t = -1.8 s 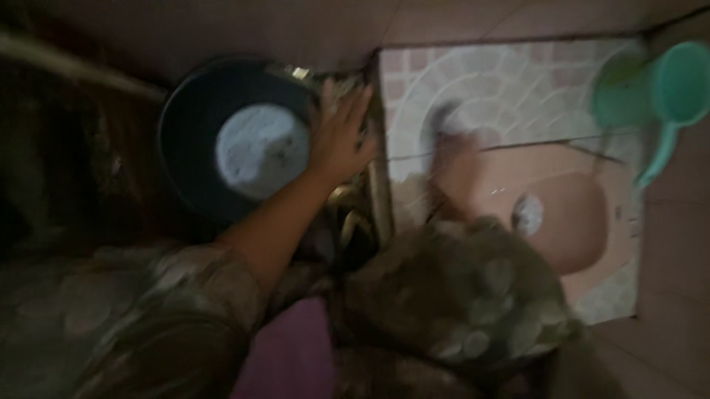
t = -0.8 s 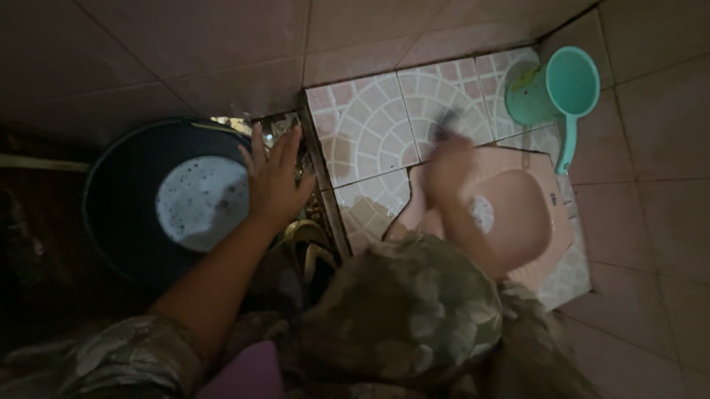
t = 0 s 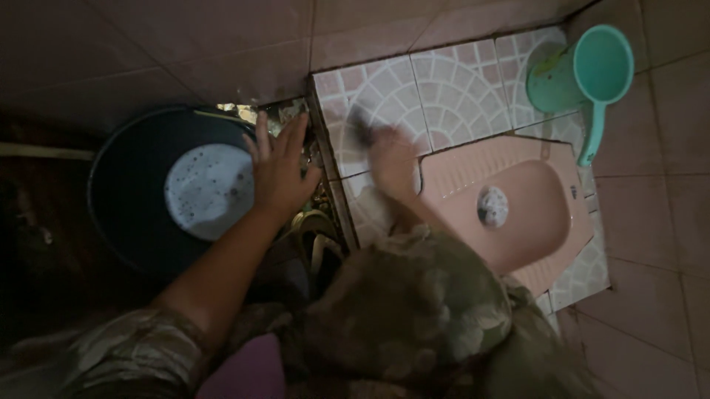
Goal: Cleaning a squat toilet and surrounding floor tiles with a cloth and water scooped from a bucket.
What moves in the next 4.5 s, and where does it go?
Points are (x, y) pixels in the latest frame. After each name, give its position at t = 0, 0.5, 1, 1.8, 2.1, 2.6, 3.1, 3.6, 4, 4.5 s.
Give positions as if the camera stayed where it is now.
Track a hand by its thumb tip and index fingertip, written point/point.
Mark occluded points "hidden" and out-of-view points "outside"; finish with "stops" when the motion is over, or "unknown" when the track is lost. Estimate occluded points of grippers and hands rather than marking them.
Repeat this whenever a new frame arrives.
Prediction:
mint green plastic water dipper: (584, 73) (584, 73) (584, 73) (584, 73) (584, 73) (584, 73) (542, 78) (365, 67) (413, 56) (422, 35)
dark mesh scrubbing cloth: (362, 126) (363, 125) (383, 85) (496, 57) (502, 114) (343, 133) (259, 125) (247, 109) (242, 109) (242, 99)
left hand: (313, 168)/(302, 116) (314, 170)/(301, 116) (403, 157)/(406, 107) (409, 151)/(408, 109) (405, 148)/(406, 109) (353, 99)/(346, 73) (265, 70)/(223, 31) (253, 67)/(206, 34) (248, 70)/(202, 37) (238, 56)/(191, 21)
right hand: (380, 143)/(383, 138) (395, 136)/(392, 124) (422, 104)/(421, 92) (486, 77)/(499, 66) (494, 126)/(497, 120) (484, 101)/(490, 80) (528, 127)/(549, 98) (406, 109)/(402, 84) (435, 111)/(424, 105) (466, 96)/(453, 83)

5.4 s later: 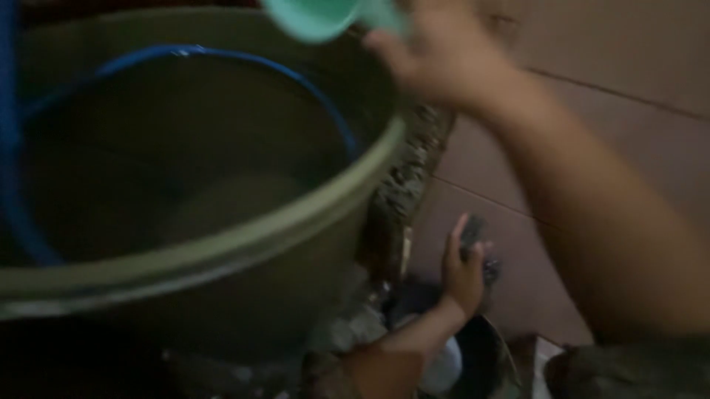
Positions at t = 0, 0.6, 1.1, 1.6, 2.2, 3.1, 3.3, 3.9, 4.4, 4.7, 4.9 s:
mint green plastic water dipper: (316, 13) (283, 73) outside (528, 195) outside outside stops
dark mesh scrubbing cloth: (479, 249) (489, 199) (500, 141) (590, 281) (608, 388) (550, 355) stops
left hand: (479, 245)/(468, 219) (461, 144)/(466, 125) (479, 146)/(466, 104) (527, 237)/(528, 214) (546, 318)/(556, 298) (610, 370)/(614, 359) (582, 349)/(587, 348) (571, 339)/(569, 343) (580, 368)/(580, 360) (567, 356)/(564, 361) (566, 360)/(563, 360)
right hand: (356, 46)/outside (322, 95)/(314, 53) outside unknown

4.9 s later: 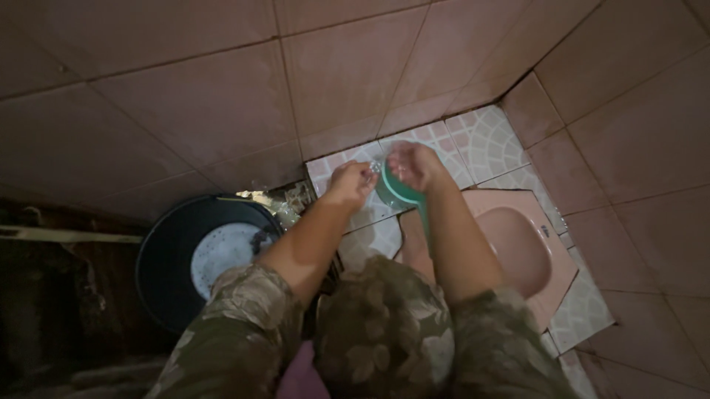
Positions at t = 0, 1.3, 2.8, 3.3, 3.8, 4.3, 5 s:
mint green plastic water dipper: (405, 181) (460, 153) (466, 216) (519, 132) outside outside hidden
left hand: (364, 160)/(362, 161) (361, 161)/(346, 141) (349, 154)/(343, 143) (342, 136)/(334, 120) (161, 134)/(152, 108) (28, 147)/outside unknown
right hand: (394, 151)/(387, 154) (422, 173)/(428, 155) (446, 232)/(441, 222) (447, 152)/(449, 136) (225, 114)/(203, 95) (125, 146)/(63, 98) unknown

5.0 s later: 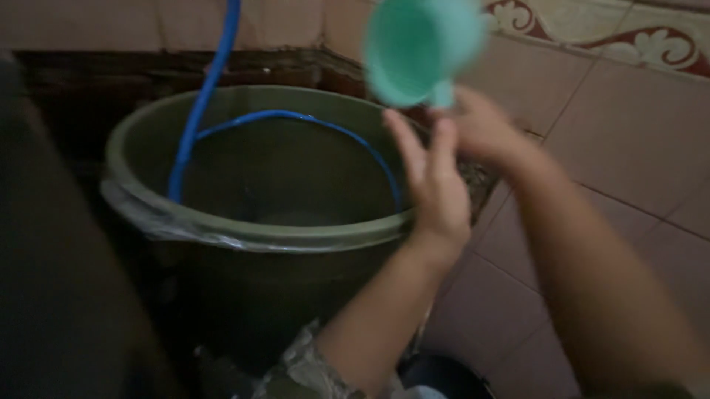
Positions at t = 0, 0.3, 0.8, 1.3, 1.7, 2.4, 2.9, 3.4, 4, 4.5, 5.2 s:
mint green plastic water dipper: (422, 44) (340, 166) (399, 121) (601, 213) outside outside outside outside outside outside outside
left hand: (446, 128)/(403, 111) (385, 133)/(355, 134) (434, 144)/(397, 137) (599, 264)/(565, 232) outside outside outside outside outside outside outside
right hand: (432, 119)/(429, 111) (380, 135)/(384, 131) (441, 114)/(431, 125) (662, 231)/(660, 214) outside outside outside outside outside outside outside

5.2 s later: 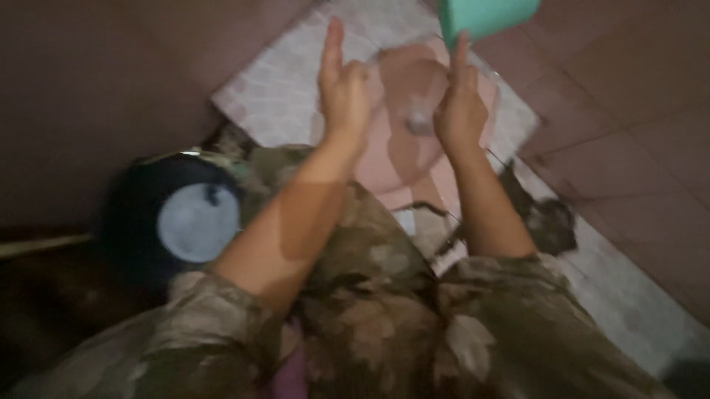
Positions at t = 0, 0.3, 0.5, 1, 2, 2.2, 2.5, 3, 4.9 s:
mint green plastic water dipper: (486, 11) outside outside outside outside (12, 135) (14, 142) outside hidden
left hand: (357, 79)/(337, 36) (188, 93)/(126, 33) (91, 155)/(13, 108) (51, 193)/(115, 168) (44, 190)/(96, 170) (57, 187)/(115, 168) (72, 193)/(122, 172) (27, 201)/(86, 182) unknown
right hand: (456, 98)/(461, 41) (281, 71)/outside (117, 110)/outside (73, 198)/(48, 119) (79, 191)/(70, 124) (88, 186)/(88, 120) (80, 195)/(100, 125) (61, 170)/(59, 89) unknown

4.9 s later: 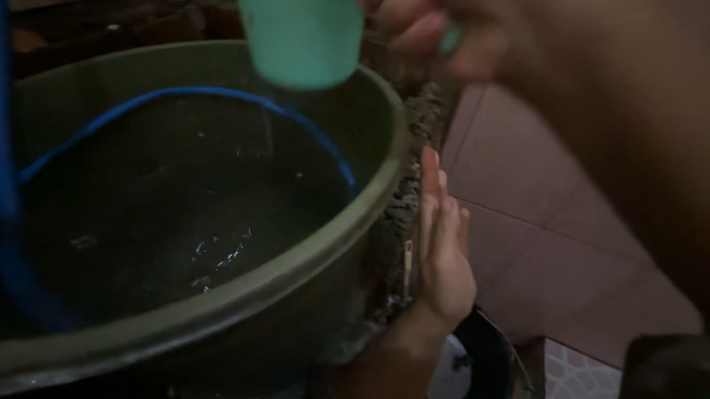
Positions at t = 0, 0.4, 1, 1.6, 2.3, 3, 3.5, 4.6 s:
mint green plastic water dipper: (303, 39) (466, 58) outside outside outside outside (699, 313) (669, 314)
left hand: (445, 197)/(427, 153) (498, 223)/(496, 186) (638, 325)/(647, 314) outside outside (655, 342)/(656, 322) (573, 323)/(564, 299) (587, 337)/(574, 311)
right hand: outside (655, 15)/(653, 38) outside outside outside outside (648, 365)/outside (645, 368)/(677, 339)

